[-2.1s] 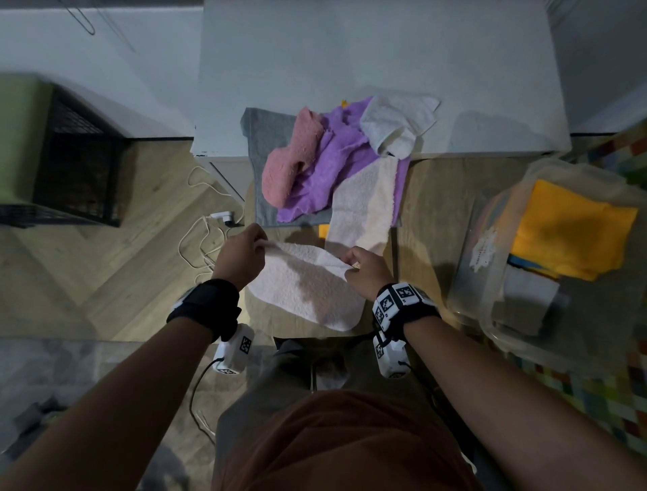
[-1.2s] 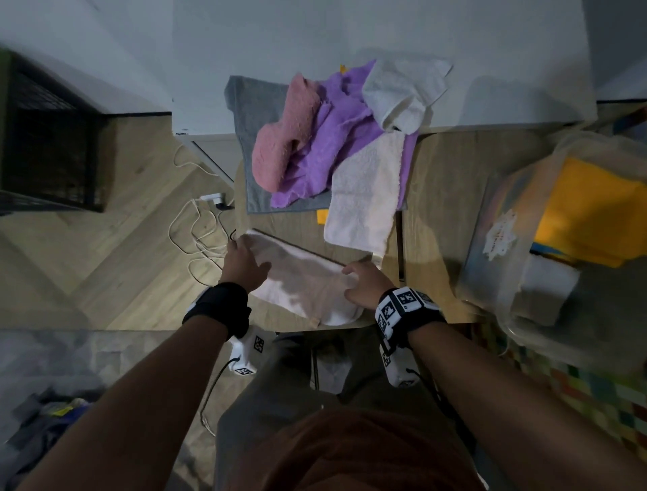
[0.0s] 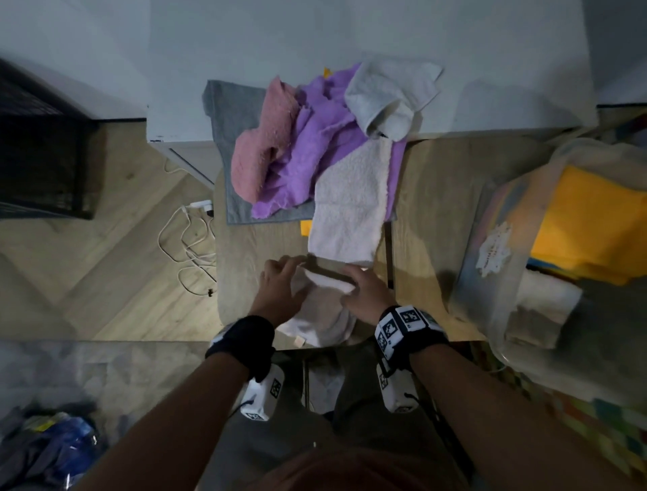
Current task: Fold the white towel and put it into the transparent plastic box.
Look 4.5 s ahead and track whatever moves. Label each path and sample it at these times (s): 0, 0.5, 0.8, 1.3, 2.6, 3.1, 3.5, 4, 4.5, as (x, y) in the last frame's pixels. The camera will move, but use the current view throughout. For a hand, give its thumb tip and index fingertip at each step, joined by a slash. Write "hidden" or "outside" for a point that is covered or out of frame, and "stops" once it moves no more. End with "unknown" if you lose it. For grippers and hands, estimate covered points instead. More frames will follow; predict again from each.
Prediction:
pinkish white towel: (322, 309) (320, 319) (317, 312) (416, 232) (552, 304) stops
pinkish white towel: (351, 202) (351, 202) (351, 202) (351, 202) (351, 202) (357, 203) (365, 223) (317, 269) (326, 273)
left hand: (308, 290)/(303, 264) (309, 293)/(307, 274) (312, 294)/(305, 285) (424, 213)/(398, 213) (468, 197)/(453, 200) (354, 213)/(322, 183) (365, 219)/(363, 211) (309, 263)/(320, 232) (253, 270)/(253, 280)
right hand: (343, 298)/(339, 276) (347, 305)/(346, 295) (328, 303)/(333, 280) (444, 211)/(452, 213) (589, 248)/(617, 258) (424, 199)/(431, 202) (369, 203)/(396, 174) (327, 241)/(335, 237) (370, 260)/(374, 263)

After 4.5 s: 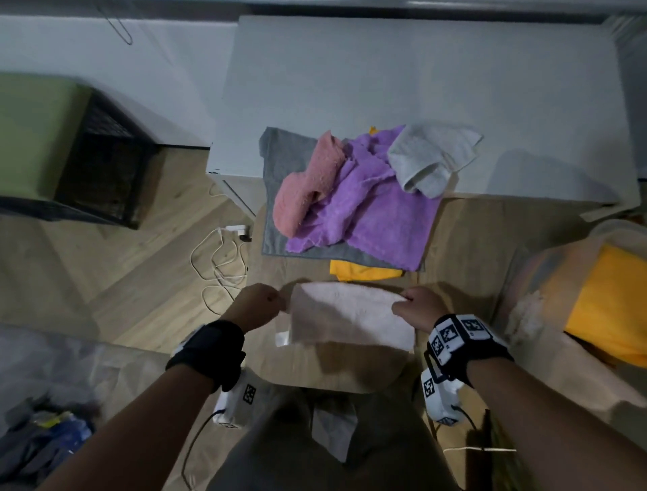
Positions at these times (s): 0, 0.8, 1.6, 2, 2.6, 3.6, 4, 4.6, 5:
pinkish white towel: (350, 315) (351, 321) (341, 318) (346, 327) (345, 332) (395, 290) (572, 346) (589, 399) (591, 408)
left hand: (279, 301)/(278, 311) (314, 307)/(302, 305) (354, 357)/(360, 329) (331, 317)/(315, 298) (330, 322)/(335, 286) (396, 284)/(371, 275) (579, 317)/(570, 281) (565, 396)/(590, 369) (593, 376)/(601, 358)
right hand: (394, 308)/(398, 312) (392, 325)/(400, 308) (376, 323)/(377, 317) (369, 326)/(373, 313) (366, 337)/(378, 316) (414, 275)/(408, 275) (638, 334)/outside (608, 414)/(625, 384) (595, 393)/(602, 382)

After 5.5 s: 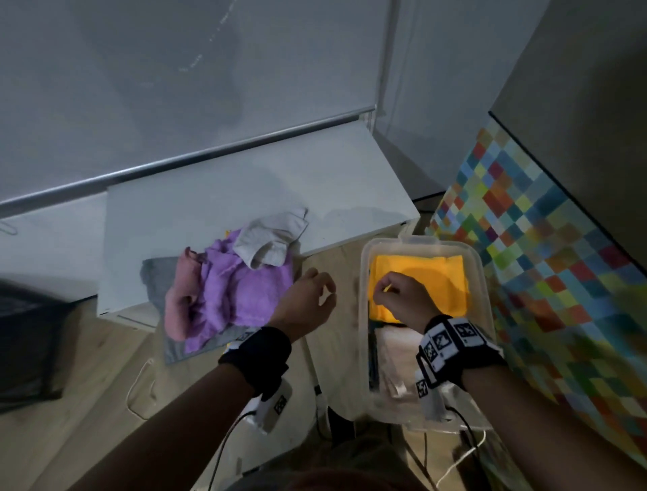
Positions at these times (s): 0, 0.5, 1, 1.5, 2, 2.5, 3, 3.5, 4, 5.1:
greyish white towel: (268, 238) (268, 238) (268, 235) (268, 263) (224, 323) (183, 332) (184, 346) (218, 409) (221, 408) (237, 417)
left hand: (334, 297)/(333, 292) (241, 290)/(241, 280) (262, 274)/(262, 251) (260, 291)/(256, 282) (192, 325)/(200, 320) (171, 342)/(161, 350) (136, 387)/(128, 384) (167, 395)/(170, 387) (158, 404)/(166, 394) (193, 410)/(190, 410)
right hand: (375, 297)/(378, 298) (275, 281)/(275, 281) (279, 286)/(274, 278) (263, 294)/(261, 294) (213, 309)/(222, 304) (190, 323)/(190, 329) (219, 307)/(224, 316) (269, 360)/(271, 364) (283, 369)/(279, 367) (273, 409)/(270, 399)

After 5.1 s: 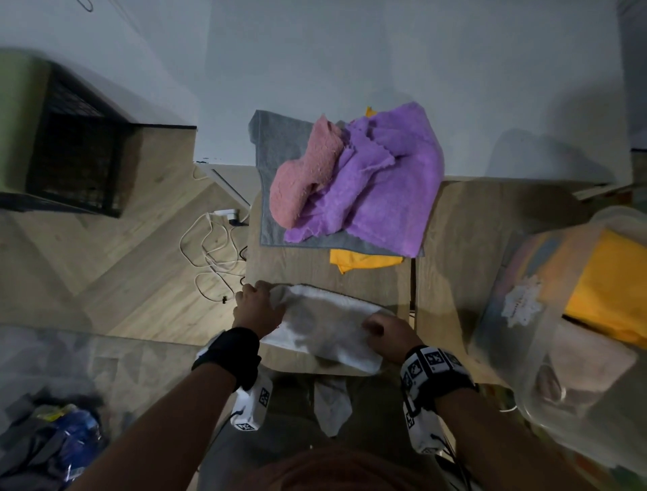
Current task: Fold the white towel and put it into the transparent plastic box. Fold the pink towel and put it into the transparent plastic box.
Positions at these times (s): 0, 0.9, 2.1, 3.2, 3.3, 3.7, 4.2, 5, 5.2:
greyish white towel: (326, 326) (359, 335) (536, 329) (580, 388) (572, 389) (588, 370) stops
pink towel: (305, 173) (305, 173) (305, 173) (305, 173) (305, 173) (305, 173) (304, 171) (348, 282) (342, 282)
left hand: (283, 303)/(271, 295) (346, 317)/(336, 300) (574, 296)/(589, 233) (585, 367)/(574, 350) (564, 373)/(575, 351) (553, 293)/(541, 272) (369, 214)/(372, 177) (346, 232)/(349, 220) (340, 258)/(336, 263)
right hand: (370, 337)/(363, 323) (395, 333)/(392, 323) (569, 286)/(574, 274) (568, 359)/(567, 351) (565, 359)/(568, 357) (557, 303)/(571, 310) (439, 252)/(448, 248) (368, 273)/(362, 233) (356, 266)/(357, 272)

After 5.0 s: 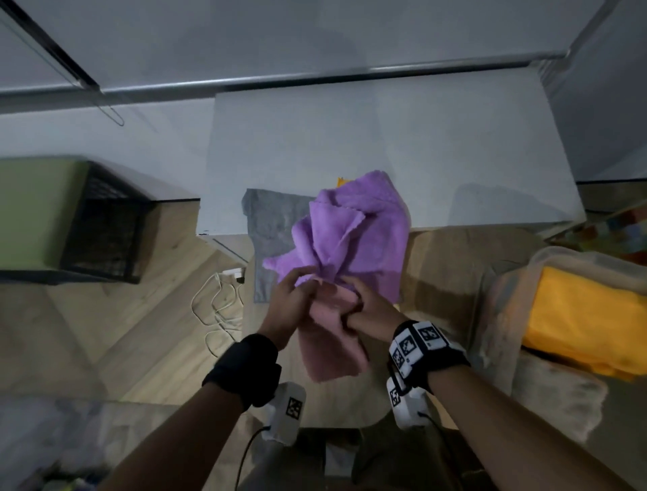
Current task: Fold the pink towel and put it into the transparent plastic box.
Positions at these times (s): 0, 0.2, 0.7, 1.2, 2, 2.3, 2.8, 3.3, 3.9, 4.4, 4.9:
pink towel: (331, 332) (324, 332) (307, 352) (305, 340) (309, 371) (312, 369) (317, 379) (316, 380) (346, 387) (344, 390) (325, 365)
left hand: (316, 287)/(321, 276) (314, 310)/(312, 315) (293, 331)/(294, 336) (292, 325)/(288, 329) (261, 349)/(256, 355) (264, 348)/(268, 345) (269, 382)/(271, 376) (282, 357)/(271, 365) (342, 380)/(338, 375) (338, 375)/(331, 363) (347, 356)/(343, 343)
right hand: (339, 322)/(334, 286) (329, 317)/(330, 322) (303, 325)/(305, 334) (281, 313)/(292, 320) (347, 347)/(344, 348) (360, 343)/(353, 343) (367, 404)/(358, 388) (348, 389)/(344, 371) (360, 361)/(356, 366) (365, 381)/(370, 364) (346, 364)/(352, 355)

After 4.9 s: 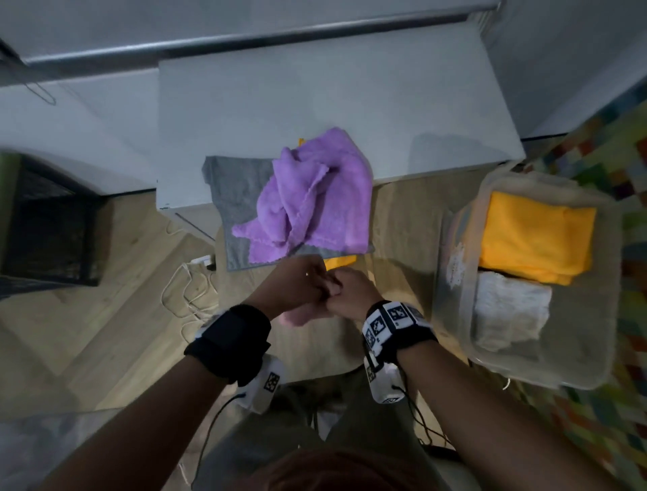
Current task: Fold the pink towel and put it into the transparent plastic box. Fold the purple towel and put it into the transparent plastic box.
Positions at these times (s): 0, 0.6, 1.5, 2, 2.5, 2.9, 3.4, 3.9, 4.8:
pink towel: (306, 309) (500, 301) (516, 295) (516, 295) (516, 295) (516, 295) (516, 295) (516, 295) hidden
purple towel: (311, 196) (311, 196) (311, 196) (332, 189) (319, 191) (315, 239) (288, 274) (249, 170) (156, 64)
left hand: (327, 295)/(322, 284) (513, 249)/(480, 254) (504, 227)/(491, 217) (340, 190)/(335, 176) (316, 216)/(308, 225) (284, 264)/(299, 243) (261, 257)/(256, 269) outside unknown
right hand: (327, 304)/(332, 297) (507, 272)/(496, 256) (511, 238)/(512, 233) (395, 197)/(393, 197) (319, 235)/(327, 202) (295, 236)/(288, 226) (262, 279)/(258, 258) (260, 51)/(274, 44) (216, 204)/(176, 135)

